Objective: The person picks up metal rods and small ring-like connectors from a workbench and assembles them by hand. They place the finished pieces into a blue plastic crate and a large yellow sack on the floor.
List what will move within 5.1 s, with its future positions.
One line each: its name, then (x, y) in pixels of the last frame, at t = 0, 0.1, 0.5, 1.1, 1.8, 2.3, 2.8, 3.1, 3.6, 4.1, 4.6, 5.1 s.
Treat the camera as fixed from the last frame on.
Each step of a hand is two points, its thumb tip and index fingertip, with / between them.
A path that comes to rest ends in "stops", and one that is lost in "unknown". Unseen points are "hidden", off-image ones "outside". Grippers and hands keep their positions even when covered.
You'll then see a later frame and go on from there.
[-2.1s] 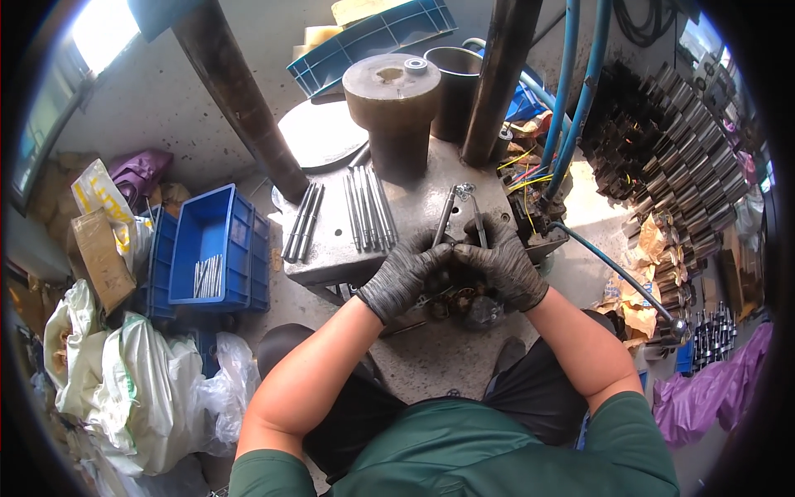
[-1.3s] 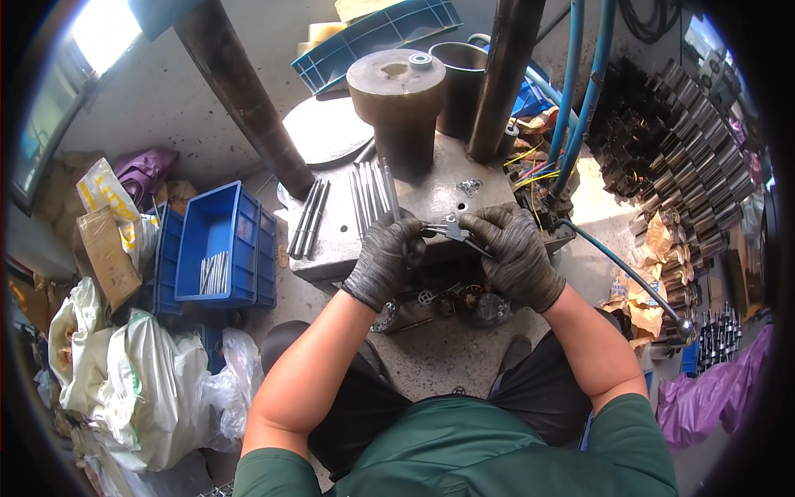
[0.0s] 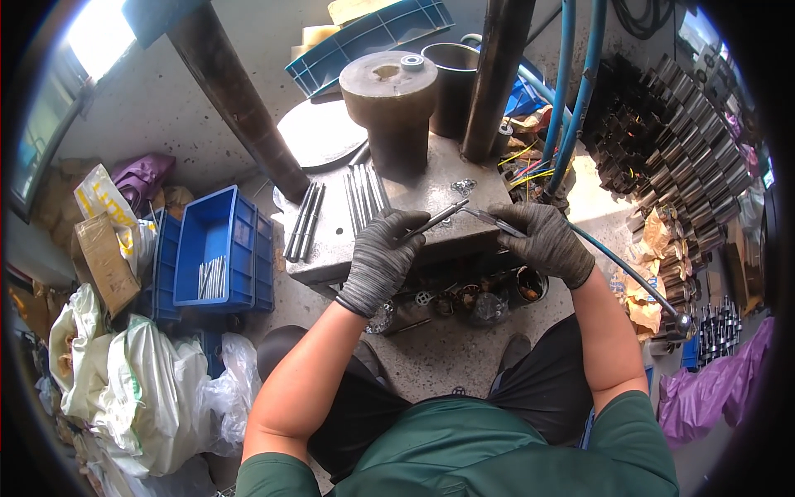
metal circlip pliers: (494, 222) (496, 226) (478, 252) (478, 251) (458, 255) (462, 248) (451, 254) (456, 244) (479, 216) (493, 213) (476, 216) (453, 233)
steel rod: (431, 222) (433, 226) (443, 241) (437, 249) (367, 233) (319, 223) stops
steel rod: (350, 207) (350, 207) (350, 207) (350, 207) (350, 207) (350, 207) (336, 206) (315, 202) (339, 193) (373, 206) (406, 216) (386, 212)
left hand: (422, 237)/(426, 216) (422, 240)/(427, 219) (438, 244)/(445, 235) (432, 239)/(445, 242) (327, 228)/(337, 200) (349, 220)/(342, 201) (349, 226)/(337, 202) (311, 204)/(302, 174) (349, 203)/(344, 196) (388, 209)/(393, 205) (428, 227)/(428, 232) (409, 223)/(408, 225)
right hand: (502, 239)/(493, 212) (502, 243)/(492, 217) (492, 268)/(471, 238) (490, 266)/(470, 235) (472, 261)/(462, 236) (470, 258)/(464, 224) (452, 255)/(457, 244) (458, 244)/(461, 235) (472, 232)/(475, 224) (465, 238)/(470, 216) (467, 247)/(462, 203) (478, 250)/(458, 216)

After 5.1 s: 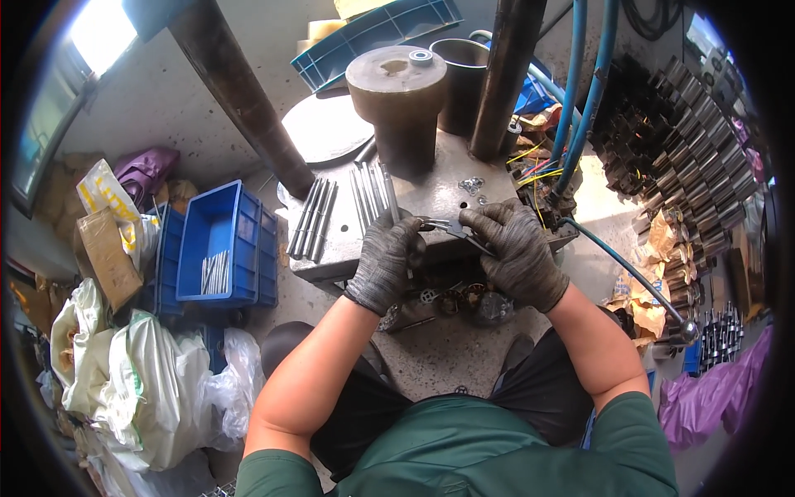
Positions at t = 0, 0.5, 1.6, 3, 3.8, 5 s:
metal circlip pliers: (461, 232) (475, 218) (475, 254) (495, 228) (498, 206) (505, 207)
steel rod: (394, 211) (416, 211) (453, 234) (394, 191) (400, 200) (462, 205)
left hand: (416, 221)/(414, 223) (415, 224)/(426, 230) (432, 246)/(451, 228) (393, 217)/(403, 186) (411, 220)/(413, 201) (474, 224)/(471, 216)
right hand: (485, 250)/(466, 216) (497, 238)/(479, 206) (489, 274)/(470, 243) (508, 238)/(500, 218) (488, 214)/(494, 209) (480, 225)/(487, 213)

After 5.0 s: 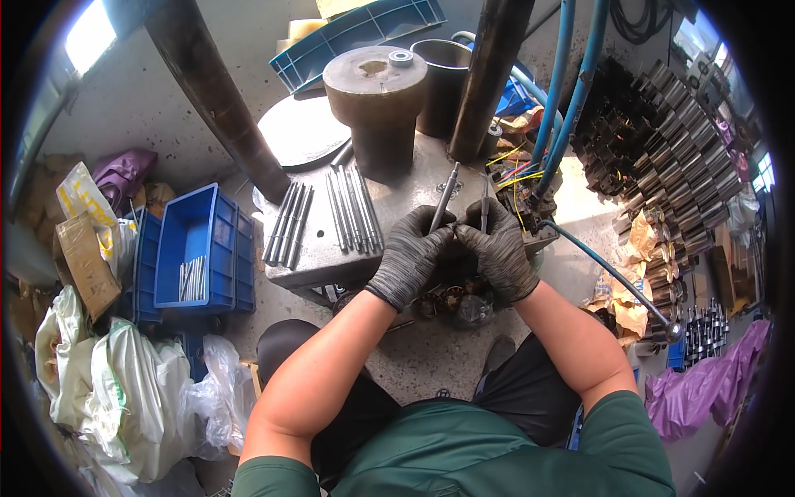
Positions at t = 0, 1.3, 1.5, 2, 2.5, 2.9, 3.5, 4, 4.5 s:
metal circlip pliers: (484, 211) (473, 194) (506, 185) (453, 232) (452, 236) (469, 214) (486, 226) (465, 253) (462, 250)
steel rod: (441, 209) (409, 203) (403, 204) (394, 208) (399, 209) (403, 203) (422, 226) (429, 243) (417, 249)
left hand: (453, 229)/(450, 220) (429, 232)/(425, 223) (428, 226)/(423, 220) (411, 230)/(412, 226) (413, 233)/(415, 230) (400, 215)/(411, 209) (409, 239)/(411, 224) (423, 245)/(427, 248) (411, 235)/(428, 237)
right hand: (459, 229)/(467, 217) (466, 204)/(473, 194) (485, 189)/(488, 178) (482, 244)/(458, 215) (474, 242)/(455, 220) (486, 235)/(471, 208) (492, 248)/(477, 219) (478, 272)/(455, 239) (471, 271)/(451, 236)

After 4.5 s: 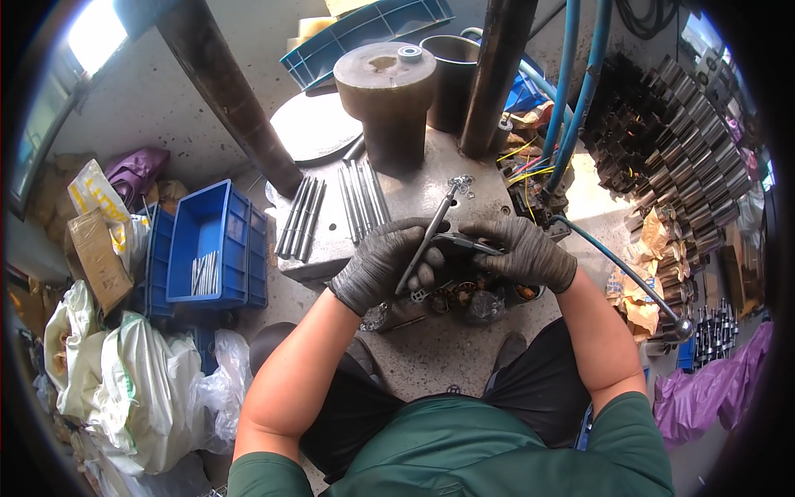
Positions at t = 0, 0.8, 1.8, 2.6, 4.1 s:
metal circlip pliers: (472, 244) (503, 196) (472, 237) (481, 210) (480, 219)
steel rod: (426, 241) hidden hidden (317, 222) (317, 222)
steel rod: (348, 206) (348, 206) (316, 183) (436, 213) (453, 227)
left hand: (421, 228)/(438, 230) (324, 222)/(320, 206) (310, 194)/(311, 171) (445, 232)/(441, 219) (443, 242)/(444, 232)
right hand: (480, 265)/(461, 230) (497, 216)/(495, 201) (480, 239)/(478, 228) (457, 234)/(462, 223) (459, 235)/(455, 210)

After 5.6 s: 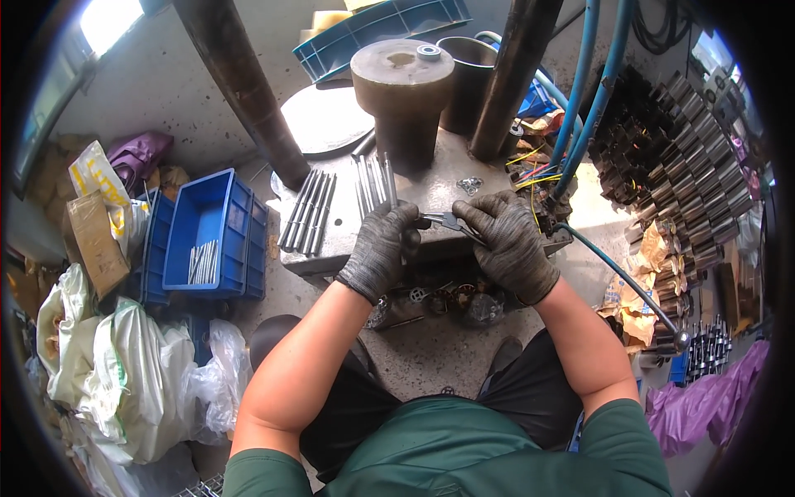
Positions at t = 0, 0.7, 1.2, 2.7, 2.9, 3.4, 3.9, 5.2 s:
metal circlip pliers: (456, 224) (487, 204) (501, 224) (499, 222) (483, 224) (480, 242) (493, 216) (485, 207)
steel rod: (393, 199) (417, 200) (437, 223) (394, 185) (395, 185) (392, 191) (447, 216) (416, 207)
left hand: (412, 206)/(411, 211) (409, 213)/(419, 215) (423, 233)/(428, 222) (392, 204)/(391, 175) (387, 200)/(401, 179) (397, 221)/(414, 189) (457, 239)/(454, 228) (432, 218)/(431, 225)
right hand: (481, 238)/(460, 206) (494, 218)/(486, 190) (505, 243)/(493, 216) (503, 234)/(499, 214) (490, 236)/(485, 211) (483, 241)/(483, 231) (474, 234)/(474, 219) (474, 210)/(482, 200)

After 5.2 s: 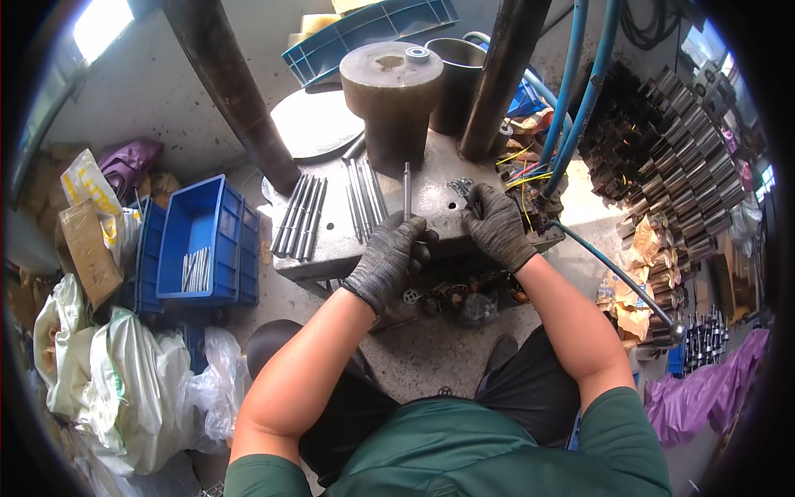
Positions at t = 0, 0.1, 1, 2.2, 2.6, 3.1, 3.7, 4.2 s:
metal circlip pliers: (476, 206) (478, 199) (449, 226) (486, 231) (473, 247) (476, 237) (507, 207) (469, 224)
steel rod: (407, 209) (405, 207) (382, 199) (434, 228) (436, 233) (407, 223) hidden hidden
left hand: (423, 220)/(422, 226) (421, 217)/(420, 222) (406, 210)/(399, 211) (421, 236)/(432, 219) (429, 234)/(435, 231) (411, 222)/(423, 211) (323, 213)/(325, 194) (350, 218)/(344, 199)
right hand: (466, 210)/(473, 200) (470, 205)/(477, 195) (473, 246)/(453, 211) (494, 248)/(480, 219) (482, 264)/(467, 234) (474, 263)/(457, 234) (496, 223)/(492, 206) (474, 237)/(471, 211)

